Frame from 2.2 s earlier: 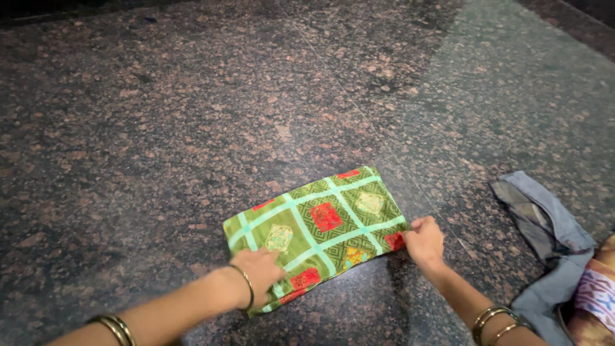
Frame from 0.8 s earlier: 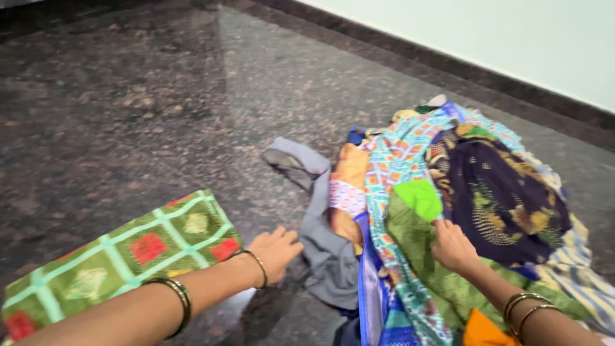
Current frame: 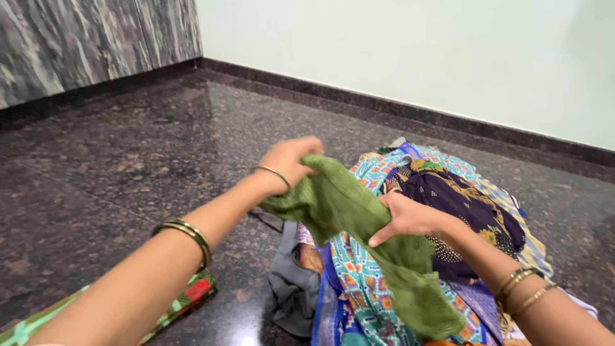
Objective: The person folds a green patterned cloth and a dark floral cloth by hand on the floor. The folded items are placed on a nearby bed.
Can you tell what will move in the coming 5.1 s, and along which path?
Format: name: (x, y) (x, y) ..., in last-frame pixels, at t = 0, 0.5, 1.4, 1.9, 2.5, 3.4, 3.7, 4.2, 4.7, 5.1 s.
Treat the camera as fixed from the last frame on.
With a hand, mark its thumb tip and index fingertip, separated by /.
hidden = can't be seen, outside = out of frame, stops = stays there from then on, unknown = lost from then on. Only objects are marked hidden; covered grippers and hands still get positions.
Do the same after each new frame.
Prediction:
olive green blouse: (370, 226) (306, 124) (309, 296) (325, 284) (352, 277) (329, 256) (312, 263) (327, 269) (325, 259) (332, 258)
left hand: (318, 170)/(316, 155) (233, 124)/(238, 117) (313, 297)/(315, 295) (352, 236)/(351, 228) (375, 238)/(376, 232) (365, 209)/(367, 207) (354, 205)/(357, 209) (270, 240)/(276, 234) (284, 216)/(272, 221) (331, 218)/(341, 221)
right hand: (375, 238)/(367, 219) (432, 151)/(426, 140) (376, 263)/(368, 242) (365, 214)/(359, 211) (382, 201)/(377, 218) (385, 213)/(383, 196) (370, 208)/(372, 201) (423, 212)/(423, 210) (439, 205)/(436, 208) (350, 233)/(341, 220)

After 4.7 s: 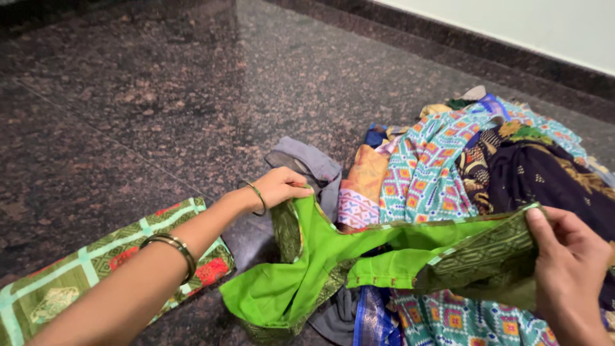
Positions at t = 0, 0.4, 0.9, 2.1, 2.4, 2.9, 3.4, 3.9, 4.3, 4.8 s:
olive green blouse: (356, 255) (369, 282) (396, 290) (396, 244) (400, 278) (389, 237) (400, 214) (383, 242) (364, 248) (369, 247)
left hand: (310, 193)/(294, 196) (375, 227)/(389, 230) (355, 256)/(375, 234) (350, 174)/(345, 157) (407, 213)/(415, 180) (329, 100)/(312, 102) (336, 105)/(316, 104) (339, 91)/(322, 100) (396, 165)/(392, 166) (400, 165)/(396, 160)
right hand: (533, 213)/(524, 215) (399, 251)/(387, 227) (443, 227)/(429, 228) (452, 204)/(439, 202) (437, 196)/(426, 193) (510, 189)/(501, 193) (506, 166)/(521, 161) (491, 144)/(503, 169) (410, 171)/(402, 176) (418, 177)/(430, 158)

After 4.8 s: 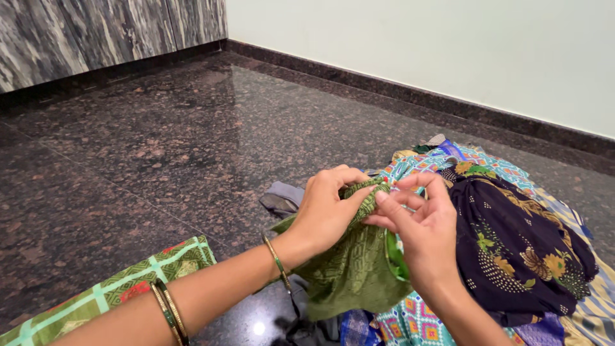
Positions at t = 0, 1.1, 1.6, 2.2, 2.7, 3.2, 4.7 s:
olive green blouse: (351, 259) (350, 270) (358, 273) (353, 272) (347, 273) (371, 261) (274, 299)
left hand: (370, 189)/(368, 186) (373, 193)/(381, 199) (375, 202)/(380, 205) (372, 204)/(376, 206) (371, 217)/(371, 212) (356, 241)/(348, 224) (217, 312)/(229, 306)
right hand: (384, 197)/(393, 182) (392, 216)/(398, 210) (395, 212)/(396, 209) (391, 213)/(396, 200) (385, 216)/(383, 205) (411, 181)/(412, 179) outside

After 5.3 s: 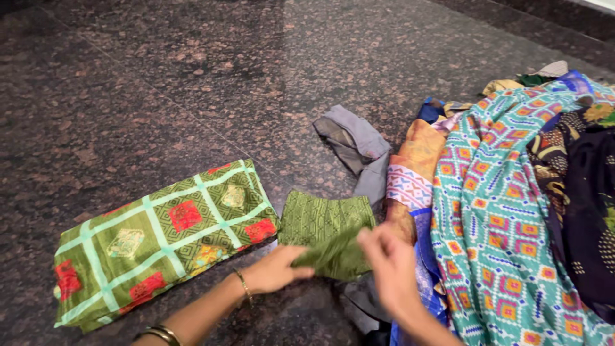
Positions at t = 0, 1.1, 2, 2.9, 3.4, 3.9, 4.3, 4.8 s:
green checked folded cloth: (165, 240) (211, 215) (206, 222) (229, 232) (119, 202) hidden hidden hidden
olive green blouse: (327, 235) (312, 280) (243, 245) hidden hidden hidden hidden hidden
left hand: (309, 279)/(316, 259) (243, 256)/(254, 249) (237, 210)/(246, 206) (189, 239)/(170, 247) (140, 226)/(140, 215) unknown
right hand: (357, 247)/(366, 250) (326, 265)/(331, 261) (257, 195)/(250, 191) (286, 222)/(305, 213) (109, 232)/(104, 233) unknown

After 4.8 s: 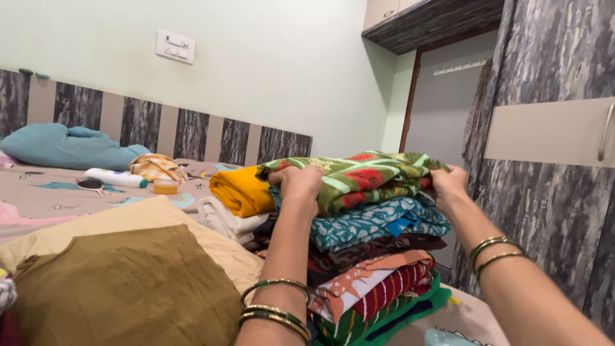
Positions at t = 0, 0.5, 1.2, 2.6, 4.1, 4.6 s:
green checked folded cloth: (356, 180) (347, 186) (325, 197) hidden hidden hidden
left hand: (320, 172)/(265, 178) (382, 186)/(353, 158) outside unknown
right hand: (424, 175)/(424, 174) (383, 163)/(379, 164) outside unknown

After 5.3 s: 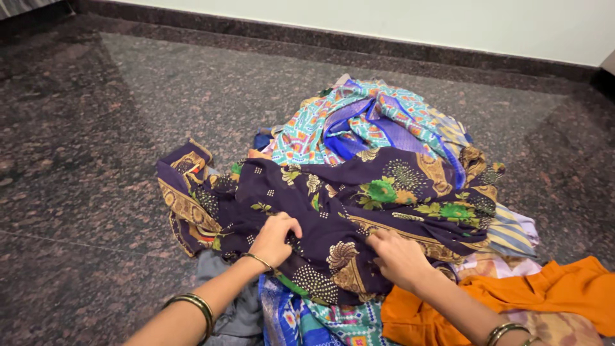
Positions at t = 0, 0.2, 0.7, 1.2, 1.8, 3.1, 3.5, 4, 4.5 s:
dark purple floral cloth: (327, 211) (325, 213) (299, 212) (290, 213) (288, 214) (298, 219) (304, 224) (310, 222) (310, 223)
left hand: (287, 244)/(296, 236) (283, 252)/(291, 250) (279, 253)/(287, 235) (343, 281)/(341, 266) (342, 258)/(338, 255) (366, 181)/(369, 180) (373, 187)/(387, 179) (359, 165)/(363, 152) (367, 164)/(359, 151)
right hand: (375, 261)/(373, 244) (333, 276)/(337, 268) (268, 334)/(264, 325) (395, 257)/(392, 255) (375, 210)/(376, 200) (406, 197)/(404, 197) (409, 178)/(398, 158) (372, 194)/(374, 165) (385, 150)/(383, 144)

